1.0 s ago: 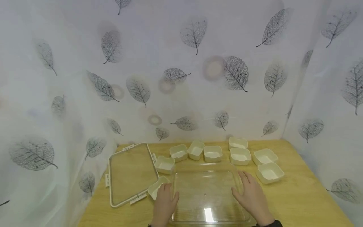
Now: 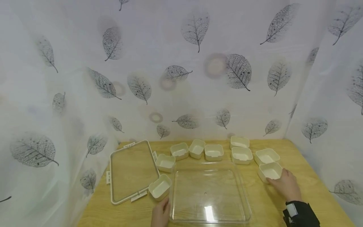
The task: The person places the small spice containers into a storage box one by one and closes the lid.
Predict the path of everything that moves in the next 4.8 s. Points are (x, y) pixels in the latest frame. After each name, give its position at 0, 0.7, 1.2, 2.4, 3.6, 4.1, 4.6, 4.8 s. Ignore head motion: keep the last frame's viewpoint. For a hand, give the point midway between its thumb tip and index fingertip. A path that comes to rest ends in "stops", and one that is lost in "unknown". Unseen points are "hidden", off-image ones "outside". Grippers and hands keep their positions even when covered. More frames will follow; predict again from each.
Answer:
small cream spice container: (271, 172) (270, 171) (269, 171) (218, 166) (198, 188) stops
right hand: (276, 175) (273, 175) (272, 173) (222, 169) (201, 187) (201, 186) (204, 187) (207, 188)

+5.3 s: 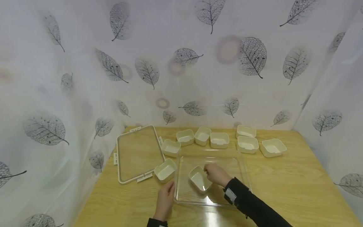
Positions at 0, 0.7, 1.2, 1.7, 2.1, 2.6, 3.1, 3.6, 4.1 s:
small cream spice container: (200, 180) (195, 190) (189, 193) stops
right hand: (207, 174) (198, 180) (191, 184) (189, 183) (191, 179) (211, 155) (237, 142) (244, 143) (241, 142)

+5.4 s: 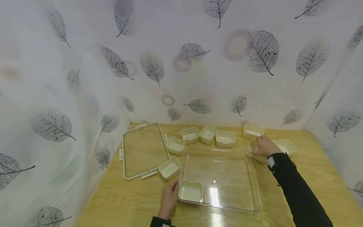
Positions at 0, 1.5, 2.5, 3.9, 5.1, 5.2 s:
small cream spice container: (256, 151) (201, 168) (192, 167) (192, 173) stops
right hand: (255, 147) (198, 168) (188, 172) (203, 149) (229, 139) (230, 139)

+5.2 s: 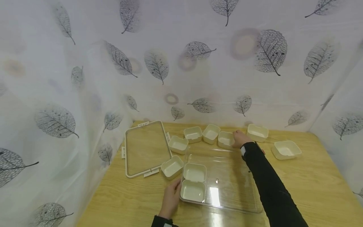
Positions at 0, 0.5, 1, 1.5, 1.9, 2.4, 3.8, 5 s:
small cream spice container: (226, 139) (226, 140) (226, 140) (223, 134) (221, 141) (227, 162) (223, 189) (219, 195)
right hand: (233, 140) (233, 143) (232, 142) (229, 136) (227, 143) (232, 163) (230, 190) (226, 195)

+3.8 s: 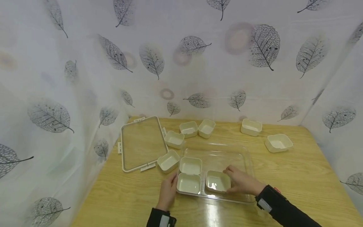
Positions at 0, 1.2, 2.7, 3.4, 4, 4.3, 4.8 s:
right hand: (225, 182) (221, 187) (275, 146) (280, 144) (278, 144) (278, 145) (278, 148)

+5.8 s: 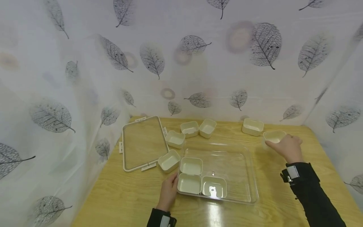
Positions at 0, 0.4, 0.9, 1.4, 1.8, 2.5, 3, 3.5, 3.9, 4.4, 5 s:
small cream spice container: (275, 139) (252, 139) (225, 152) (221, 164) (221, 165) (219, 168) (215, 168) stops
right hand: (274, 145) (252, 144) (228, 157) (223, 167) (222, 170) (227, 174) (225, 176) (224, 177) (225, 175) (232, 150) (250, 134)

